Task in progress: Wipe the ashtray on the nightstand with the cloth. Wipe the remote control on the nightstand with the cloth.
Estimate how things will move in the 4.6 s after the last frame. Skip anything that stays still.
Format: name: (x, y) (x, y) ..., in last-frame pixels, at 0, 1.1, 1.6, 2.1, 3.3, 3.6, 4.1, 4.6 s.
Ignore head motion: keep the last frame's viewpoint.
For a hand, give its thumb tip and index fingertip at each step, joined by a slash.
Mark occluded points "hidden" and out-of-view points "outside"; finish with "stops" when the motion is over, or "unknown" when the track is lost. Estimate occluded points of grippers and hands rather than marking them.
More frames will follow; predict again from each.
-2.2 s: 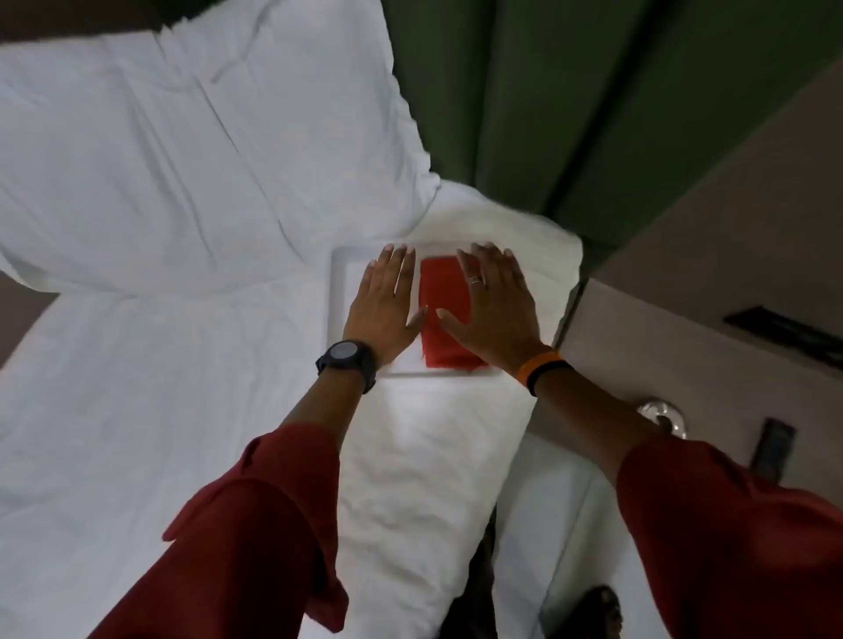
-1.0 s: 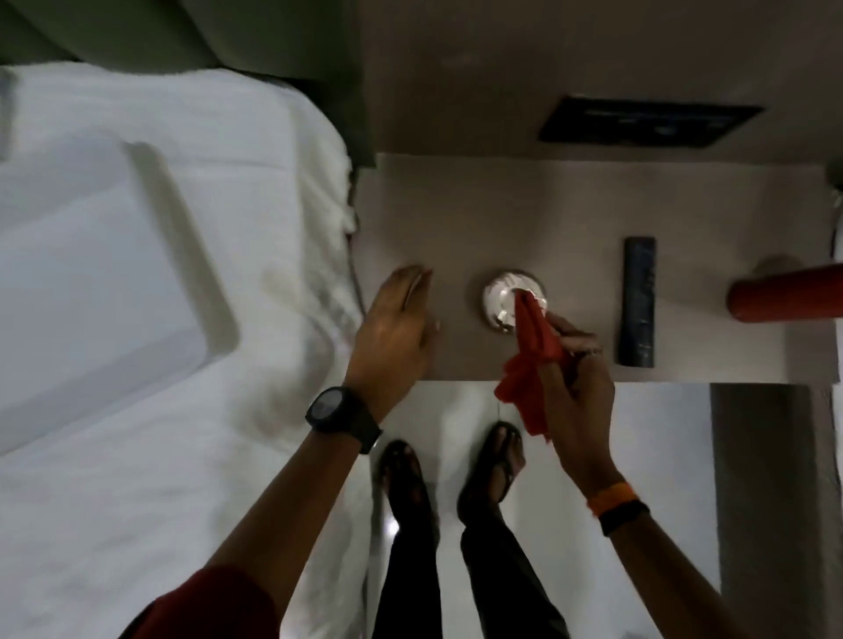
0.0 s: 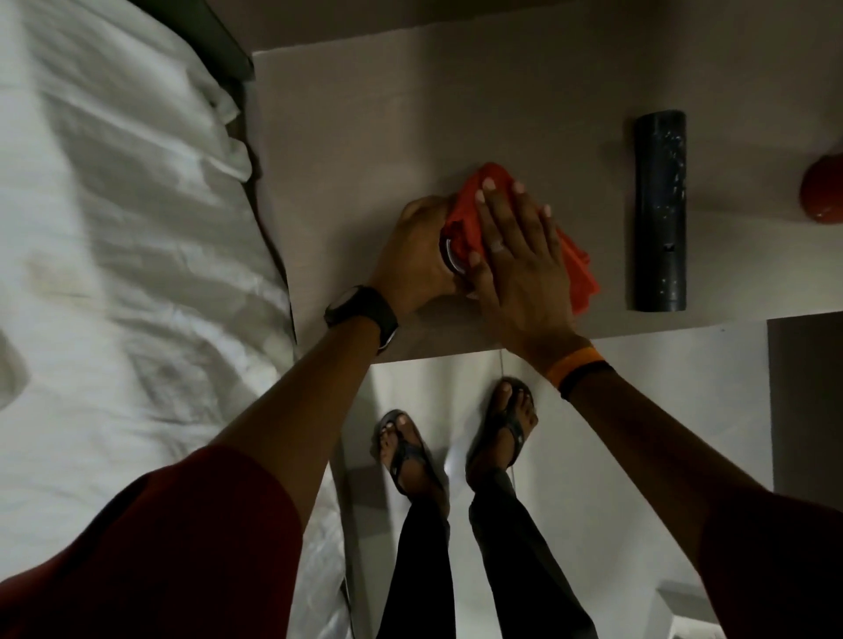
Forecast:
red cloth: (516, 237) (554, 247) (542, 255) (561, 242) (559, 315) (623, 368) (717, 265) (684, 235)
black remote control: (660, 211) (660, 211) (660, 211) (660, 211) (660, 211) (660, 211) (686, 183) (666, 216)
left hand: (483, 281)/(463, 210) (500, 285)/(464, 171) (485, 259)/(464, 199) (497, 302)/(459, 227) (499, 300)/(477, 212) (521, 304)/(471, 205) (661, 195)/(651, 195) (639, 212)/(695, 226)
right hand: (474, 250)/(488, 194) (525, 262)/(507, 214) (498, 257)/(502, 209) (526, 238)/(509, 200) (521, 345)/(525, 294) (659, 363)/(687, 313) (696, 268)/(700, 228) (712, 240)/(710, 184)

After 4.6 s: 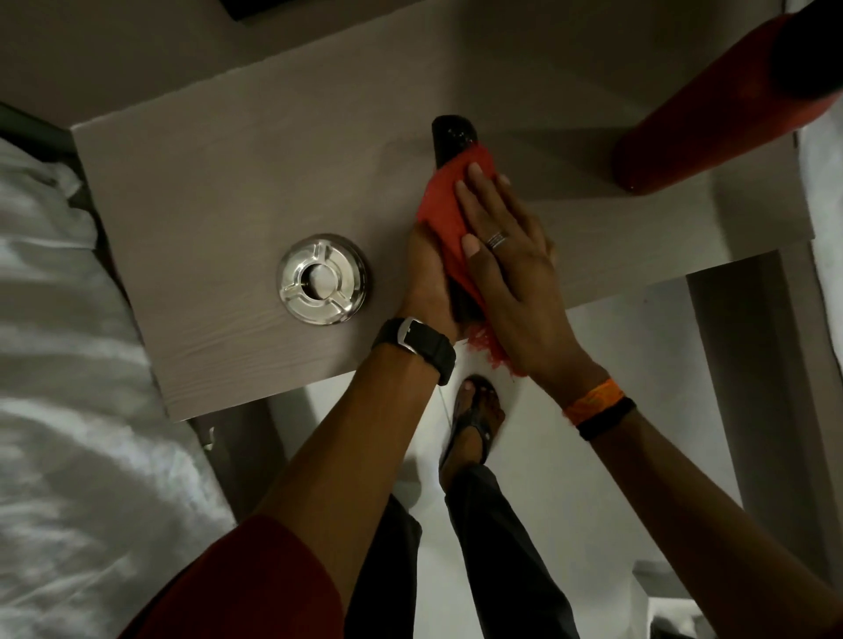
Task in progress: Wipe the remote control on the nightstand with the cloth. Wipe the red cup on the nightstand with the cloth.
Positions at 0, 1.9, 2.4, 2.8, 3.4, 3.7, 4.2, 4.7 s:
red cloth: (458, 237) (704, 85) (707, 79) (752, 28) (750, 4) (717, 65) (758, 3) (692, 129)
red bottle with black lid: (731, 103) (690, 30) (663, 38) (683, 13) (684, 2) (677, 24) (690, 1) outside
left hand: (431, 219)/(484, 224) outside outside outside outside outside outside outside
right hand: (469, 241)/(469, 185) (739, 106)/(749, 80) (762, 70)/(735, 58) outside outside (765, 71)/(762, 50) (734, 48)/(784, 6) (655, 103)/(680, 81)

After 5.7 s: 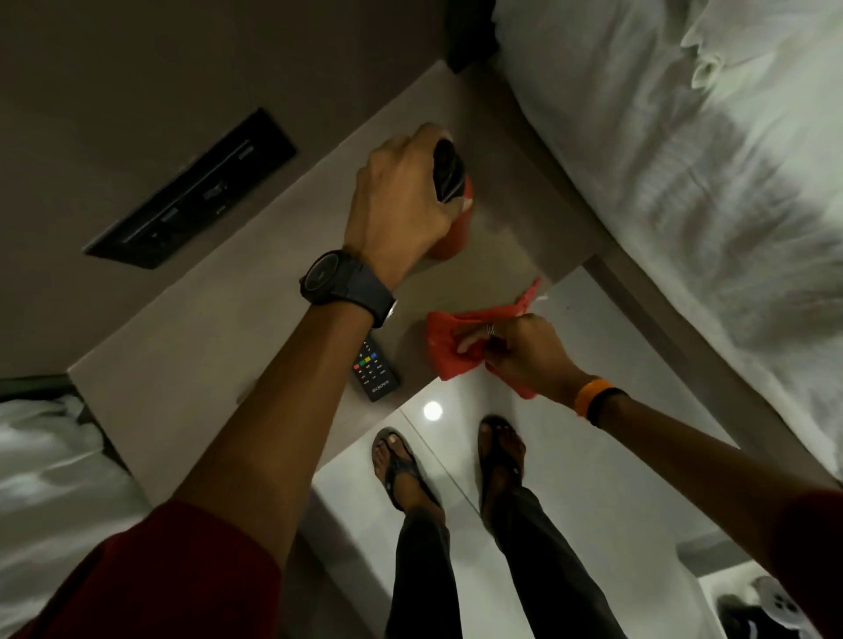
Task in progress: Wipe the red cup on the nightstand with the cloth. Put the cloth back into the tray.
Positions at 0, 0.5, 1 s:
red cloth: (477, 340) (467, 349) (196, 484)
left hand: (469, 202)/(444, 145) (411, 286)/(368, 245) (165, 511)/(109, 459)
right hand: (489, 350)/(460, 340) (496, 316)/(469, 314) (217, 458)/(182, 441)

